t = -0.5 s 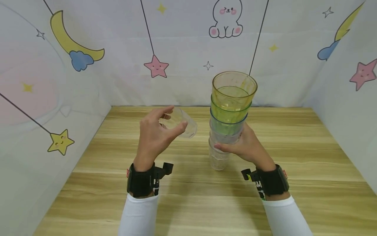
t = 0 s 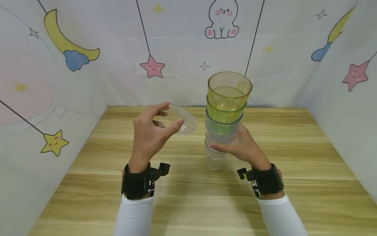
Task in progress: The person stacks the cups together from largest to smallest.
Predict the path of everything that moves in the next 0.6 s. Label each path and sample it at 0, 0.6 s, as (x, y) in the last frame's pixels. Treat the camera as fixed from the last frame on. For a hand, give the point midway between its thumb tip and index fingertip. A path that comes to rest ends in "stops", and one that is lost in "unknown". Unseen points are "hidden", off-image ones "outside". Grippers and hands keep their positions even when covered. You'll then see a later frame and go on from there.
small clear plastic cup: (178, 119) (180, 109)
left hand: (173, 113) (173, 101)

